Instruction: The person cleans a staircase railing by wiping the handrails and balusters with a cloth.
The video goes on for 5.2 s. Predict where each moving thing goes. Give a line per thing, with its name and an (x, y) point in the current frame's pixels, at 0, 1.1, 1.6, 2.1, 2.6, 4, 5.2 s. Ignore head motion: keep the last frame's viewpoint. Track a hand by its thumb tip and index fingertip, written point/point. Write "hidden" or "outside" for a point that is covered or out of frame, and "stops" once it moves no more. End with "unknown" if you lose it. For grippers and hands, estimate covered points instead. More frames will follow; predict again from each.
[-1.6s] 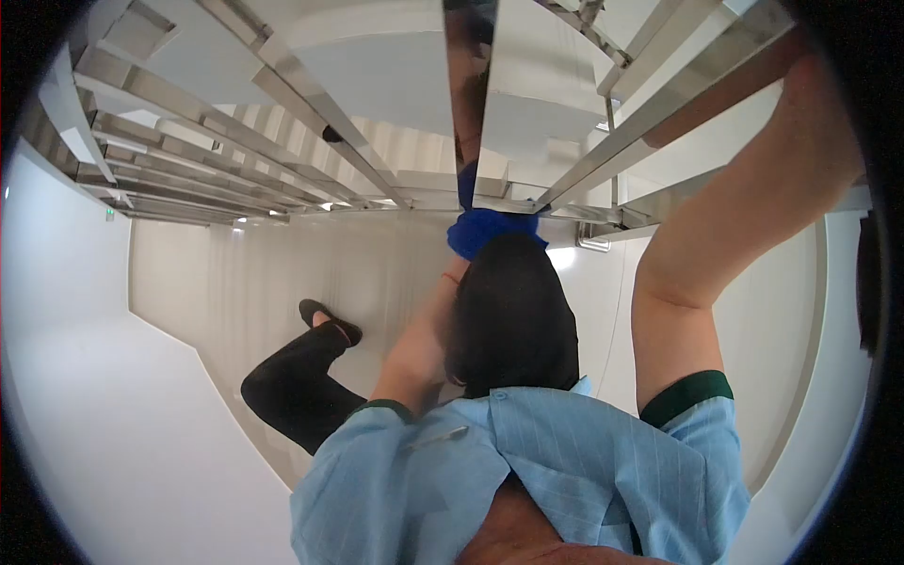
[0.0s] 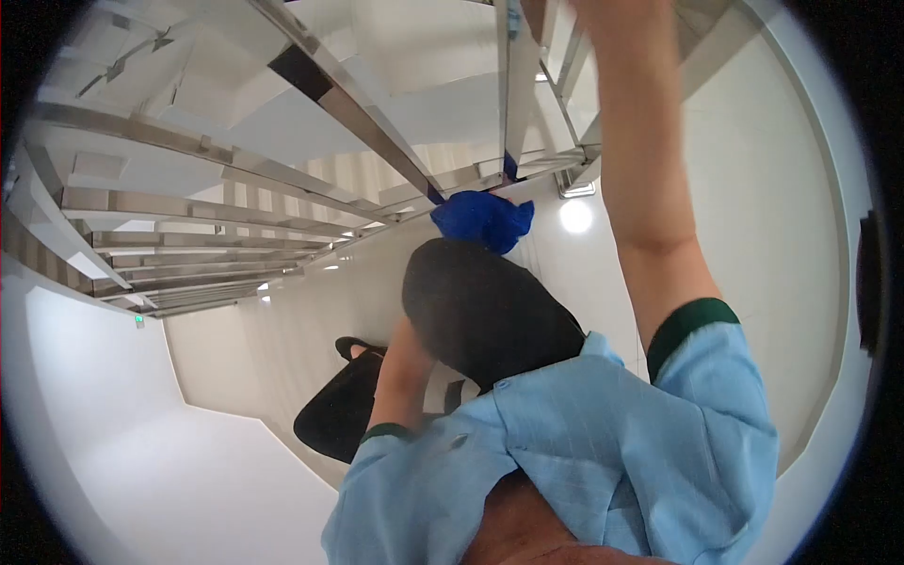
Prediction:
blue cleaning cloth: (482, 220) (594, 177) (592, 171) (575, 151) (583, 149) (550, 170) (440, 197)
left hand: (510, 221)/(508, 212) (467, 177)/(473, 181) (496, 154)/(484, 135) (489, 134)/(483, 132) (488, 133)/(483, 130) (464, 150)/(461, 151) (401, 166)/(400, 167)

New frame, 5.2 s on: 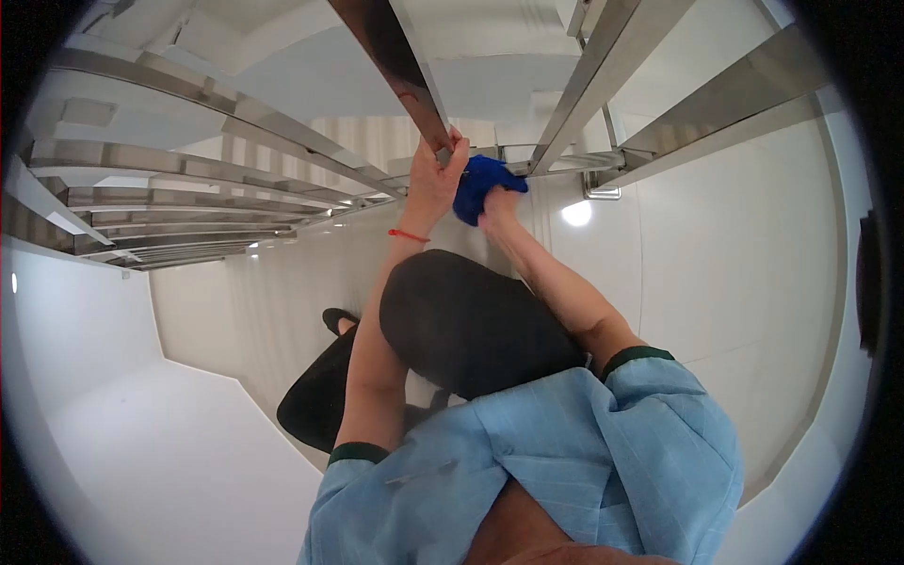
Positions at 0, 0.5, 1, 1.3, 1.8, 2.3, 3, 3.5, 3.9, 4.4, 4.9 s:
blue cleaning cloth: (483, 182) (476, 188) (451, 197) (395, 219) (352, 238) (365, 202) (366, 198) (375, 200) (378, 203) (312, 245) (326, 217)
left hand: (461, 142)/(458, 142) (458, 147)/(454, 145) (421, 155)/(410, 141) (400, 246)/(399, 230) (343, 232)/(350, 224) (361, 196)/(366, 188) (352, 195)/(356, 193) (360, 198)/(370, 199) (364, 200)/(371, 196) (305, 248)/(316, 231) (315, 203)/(322, 204)
right hand: (490, 171)/(488, 163) (481, 175)/(476, 169) (458, 178)/(448, 177) (367, 260)/(369, 242) (216, 212)/(214, 183) (216, 152)/(221, 157) (207, 161)/(212, 164) (220, 168)/(227, 173) (221, 170)/(227, 176) (206, 169)/(212, 175) (201, 162)/(215, 179)

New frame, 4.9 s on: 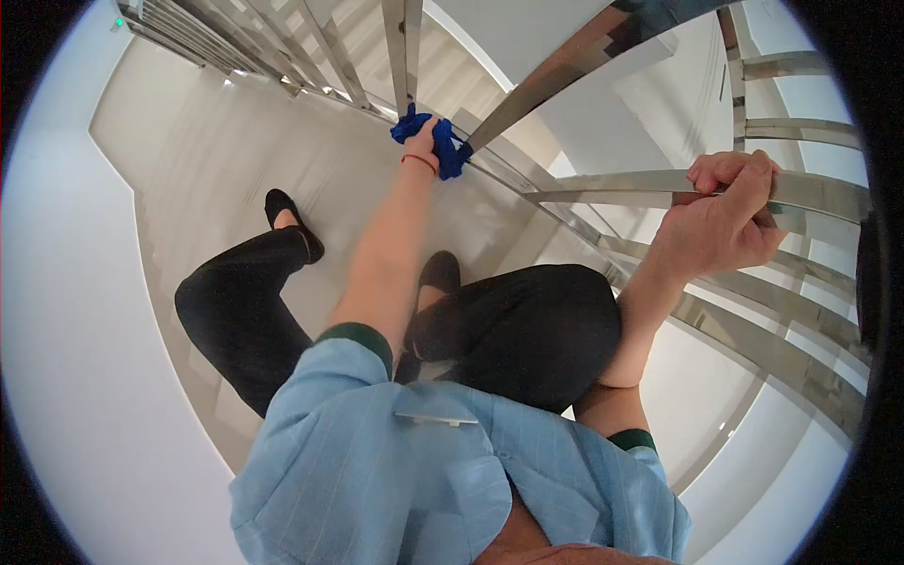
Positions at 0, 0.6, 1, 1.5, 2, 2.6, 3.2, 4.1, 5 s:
blue cleaning cloth: (432, 141) (449, 143) (436, 141) (407, 171) (374, 220) (321, 165) (348, 102) (345, 93) (347, 120)
left hand: (438, 119)/(438, 124) (457, 127)/(458, 128) (443, 123)/(448, 128) (395, 153)/(411, 147) (350, 202)/(381, 192) (290, 153)/(328, 141) (349, 85)/(356, 92) (346, 80)/(349, 89) (341, 100)/(352, 107)
right hand: (766, 158)/(731, 168) (745, 136)/(715, 161) (733, 129)/(701, 152) (755, 150)/(706, 163) (768, 363)/(722, 367) (780, 167)/(711, 234) (615, 21)/(598, 34) (584, 9)/(575, 31) (605, 30)/(659, 9)

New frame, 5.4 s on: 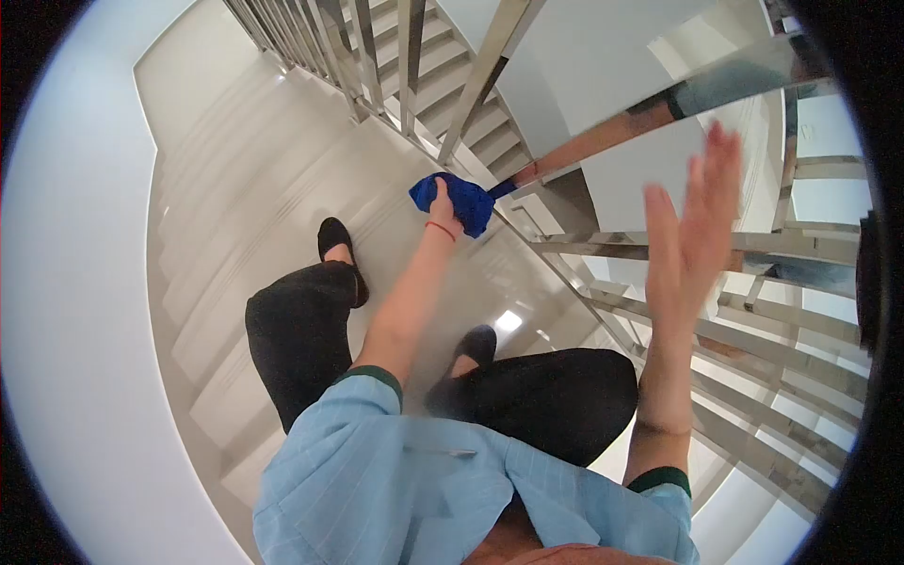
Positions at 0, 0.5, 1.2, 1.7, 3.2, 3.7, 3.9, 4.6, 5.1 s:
blue cleaning cloth: (456, 201) (404, 126) (416, 127) (425, 134) (388, 103) (394, 106) (391, 106) (384, 97) (376, 105)
left hand: (438, 177)/(459, 183) (409, 106)/(407, 109) (422, 112)/(419, 115) (430, 119)/(432, 121) (391, 94)/(388, 94) (394, 96)/(393, 99) (391, 99)/(392, 100) (388, 91)/(379, 91) (374, 91)/(371, 98)
right hand: (667, 183)/(725, 132) (535, 38)/(538, 39) (532, 35)/(539, 35) (534, 42)/(537, 43) (473, 22)/(481, 14) (475, 29)/(484, 20) (477, 28)/(489, 20) (495, 40)/(505, 30) (494, 26)/(503, 22)

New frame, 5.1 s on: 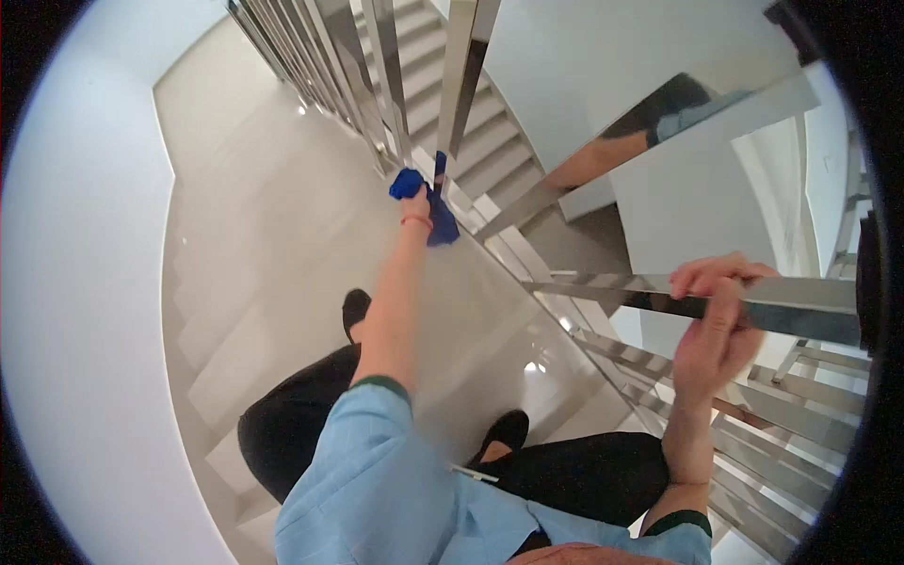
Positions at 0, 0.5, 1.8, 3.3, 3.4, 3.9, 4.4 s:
blue cleaning cloth: (424, 199) hidden (433, 23) (448, 142) (448, 122) (461, 1) (450, 65)

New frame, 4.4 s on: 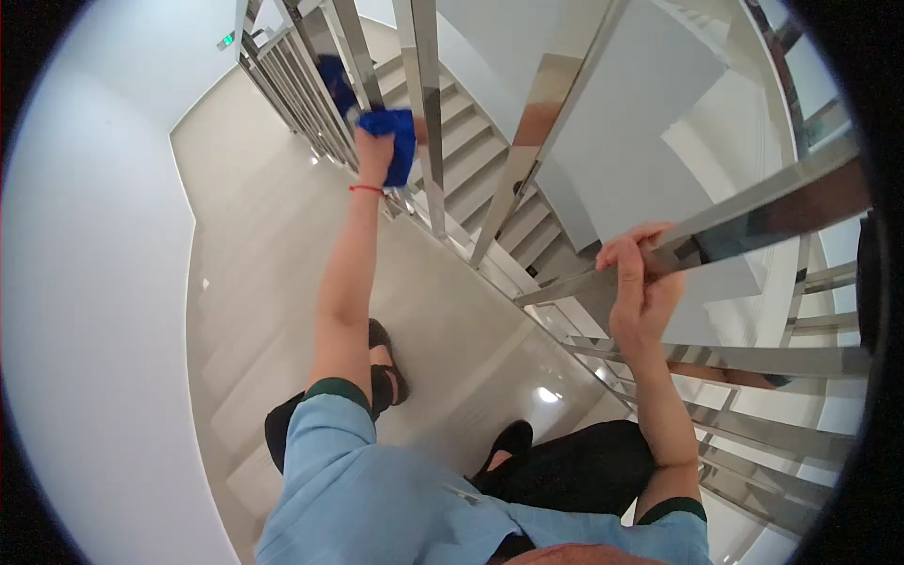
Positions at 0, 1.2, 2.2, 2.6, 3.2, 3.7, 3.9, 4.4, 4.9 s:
blue cleaning cloth: (391, 138) outside (556, 77) (473, 186) (666, 432) (751, 292) (537, 282) hidden (524, 278)
right hand: (626, 244)/(633, 240) (750, 372)/(765, 353) (742, 352)/(757, 336) (709, 282)/(724, 266) (793, 448)/(806, 423) (781, 404)/(790, 383) (782, 396)/(789, 377) (776, 431)/(786, 406) (726, 341)/(739, 340)

